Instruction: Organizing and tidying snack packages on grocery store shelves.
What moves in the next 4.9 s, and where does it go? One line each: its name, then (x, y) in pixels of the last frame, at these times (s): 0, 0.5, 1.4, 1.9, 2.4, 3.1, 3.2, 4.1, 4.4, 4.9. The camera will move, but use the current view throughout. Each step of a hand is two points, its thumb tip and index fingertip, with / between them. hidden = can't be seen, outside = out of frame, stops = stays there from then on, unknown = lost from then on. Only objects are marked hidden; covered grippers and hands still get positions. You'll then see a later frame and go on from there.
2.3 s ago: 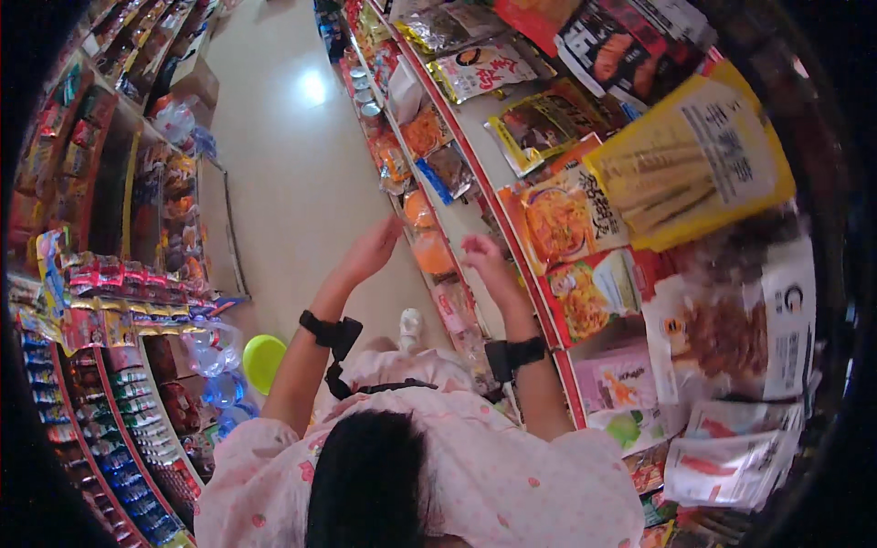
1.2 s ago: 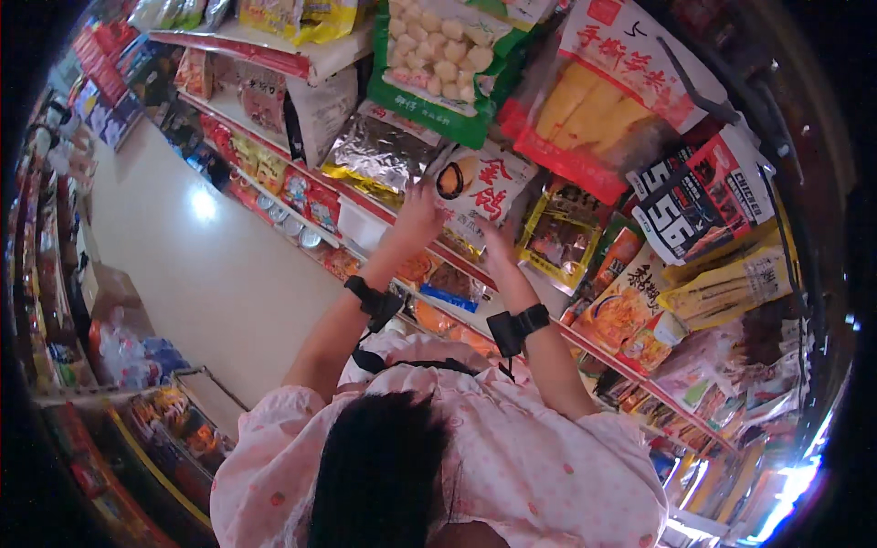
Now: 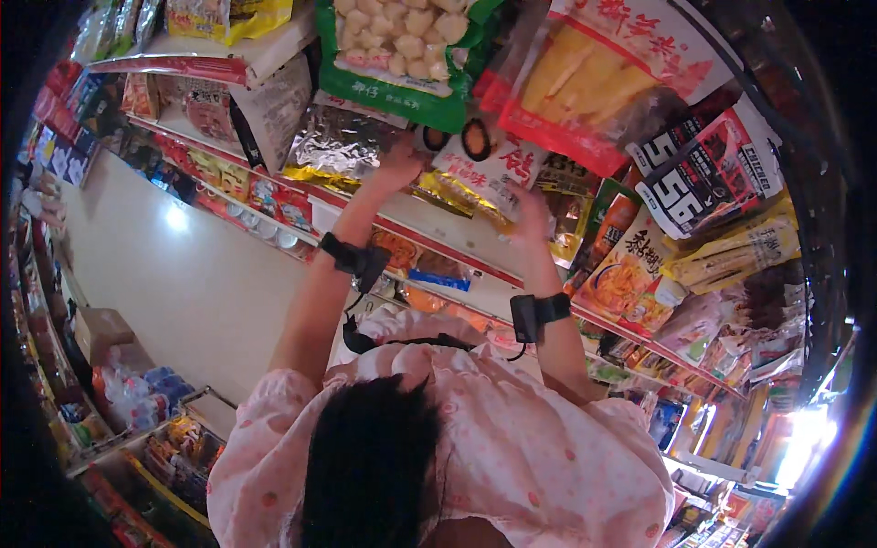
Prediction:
white and gold melon seed bags: (482, 169) (462, 162) (489, 175) (508, 210) (602, 412) (621, 492) (637, 492) (691, 469) (679, 419) (670, 399)
left hand: (418, 151)/(416, 138) (435, 166)/(417, 149) (451, 198)/(437, 175) (458, 214)/(447, 197) (527, 373)/(530, 349) (580, 447)/(588, 431) (597, 450)/(604, 434) (658, 442)/(659, 433) (647, 401)/(648, 393) (641, 379)/(643, 370)
right hand: (504, 186)/(511, 174) (481, 185)/(501, 177) (491, 216)/(513, 201) (509, 240)/(526, 217) (551, 410)/(568, 385) (564, 476)/(570, 470) (582, 478)/(587, 471) (653, 465)/(650, 463) (646, 419)/(644, 419) (642, 398)/(639, 399)

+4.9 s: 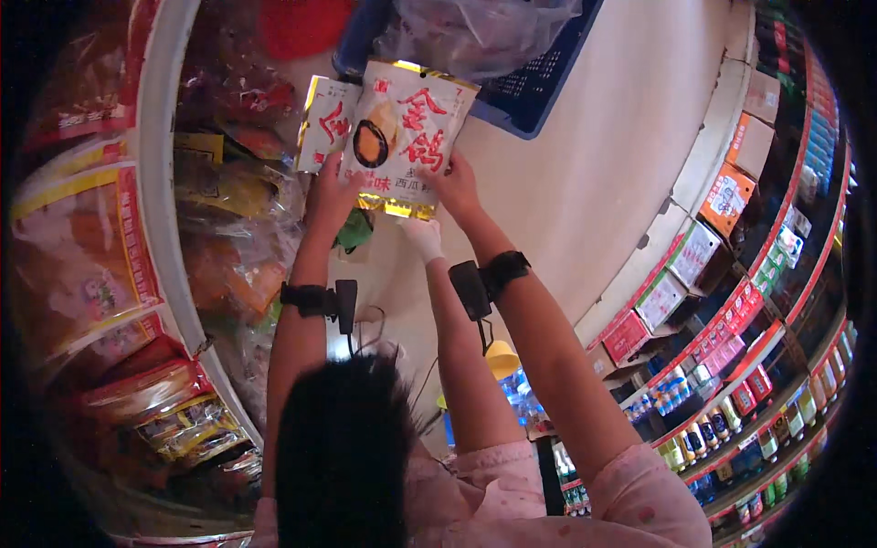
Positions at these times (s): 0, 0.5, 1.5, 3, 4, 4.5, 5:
white and gold melon seed bags: (404, 138) (397, 133) (275, 232) stops
white and gold melon seed bags: (240, 492) (240, 492) (240, 492) (240, 492) (241, 488) (280, 510) (300, 523)
left hand: (358, 177)/(343, 156) (350, 170)/(334, 150) (316, 417)/(311, 415) (321, 495)/(318, 492) (296, 509)/(294, 506) (282, 518)/(274, 509) (305, 529)/(293, 518)
right hand: (416, 173)/(428, 156) (409, 169)/(431, 150) (400, 358)/(401, 350) (249, 497)/(247, 494) (245, 496)/(238, 492) (281, 514)/(275, 506) (307, 530)/(300, 522)

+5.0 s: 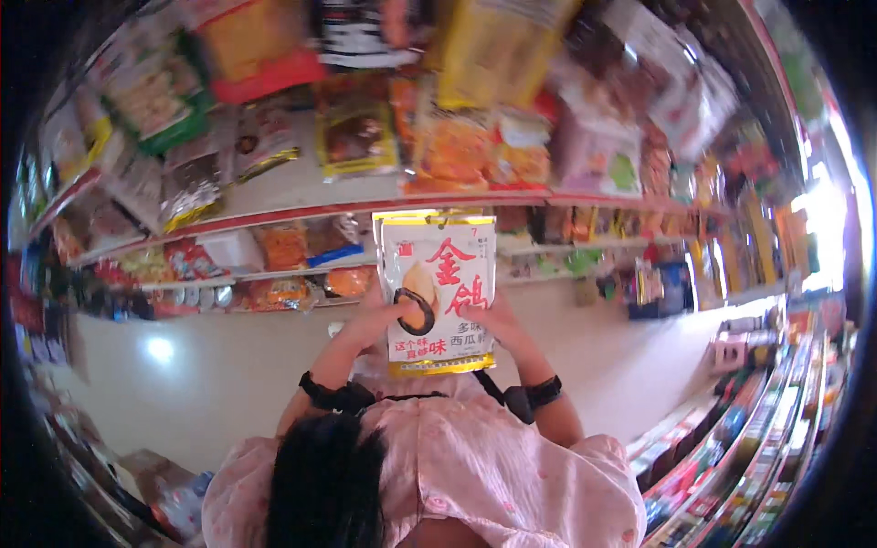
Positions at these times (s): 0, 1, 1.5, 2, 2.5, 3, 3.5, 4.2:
white and gold melon seed bags: (438, 292) (553, 362) (643, 303) (639, 250) (627, 239) stops
left hand: (414, 307)/(408, 274) (528, 349)/(532, 337) (610, 301)/(609, 289) (616, 267)/(614, 260) (612, 263)/(602, 264) (606, 266)/(600, 268) (578, 252)/(574, 253) (436, 329)/(433, 332)
right hand: (459, 310)/(457, 291) (530, 392)/(536, 385) (623, 327)/(623, 326) (634, 275)/(639, 273) (628, 256)/(627, 247) (628, 257)/(631, 249) (629, 279)/(637, 273) (574, 291)/(574, 290)

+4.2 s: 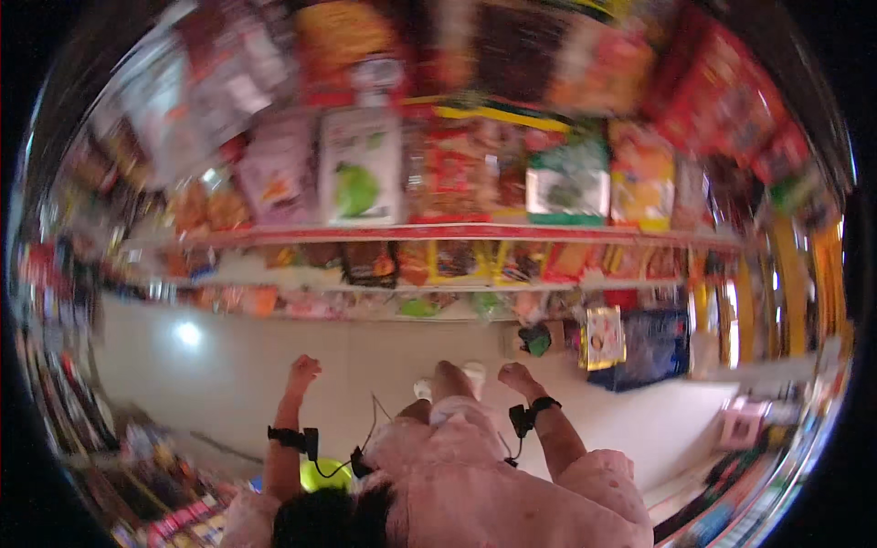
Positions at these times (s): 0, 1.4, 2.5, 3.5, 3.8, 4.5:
white and gold melon seed bags: hidden (161, 194) (184, 195) (123, 267) (121, 286) (212, 349)
left hand: (315, 361)/(313, 363) (227, 344)/(232, 346) (147, 306)/(151, 308) (141, 292)/(149, 290) (148, 315)/(156, 301) (231, 352)/(247, 337)
right hand: (501, 382)/(504, 381) (224, 278)/(224, 280) (198, 184)/(211, 179) (150, 287)/(161, 277) (150, 315)/(160, 306) (250, 384)/(273, 387)

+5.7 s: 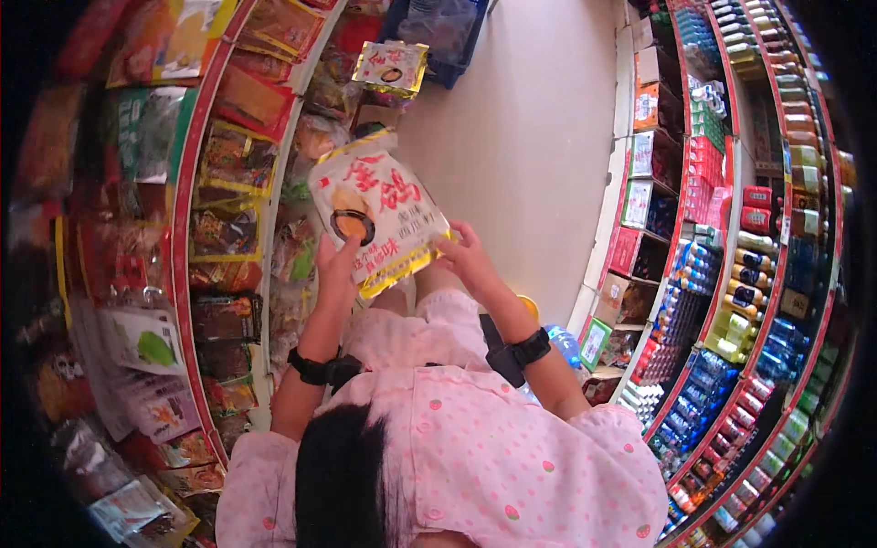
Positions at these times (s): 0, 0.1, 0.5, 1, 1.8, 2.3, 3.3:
white and gold melon seed bags: (378, 214) (389, 172) (422, 78) (400, 53) (397, 53) (397, 53) hidden
left hand: (361, 235)/(352, 217) (367, 206)/(357, 190) (390, 128)/(380, 120) (406, 207)/(396, 204) (388, 187)/(383, 184) (339, 325)/(336, 332) (304, 476)/(305, 475)
right hand: (436, 248)/(440, 227) (446, 217)/(442, 206) (448, 133)/(440, 120) (413, 87)/(416, 77) (462, 137)/(468, 137) (405, 194)/(401, 187) (306, 298)/(311, 293)

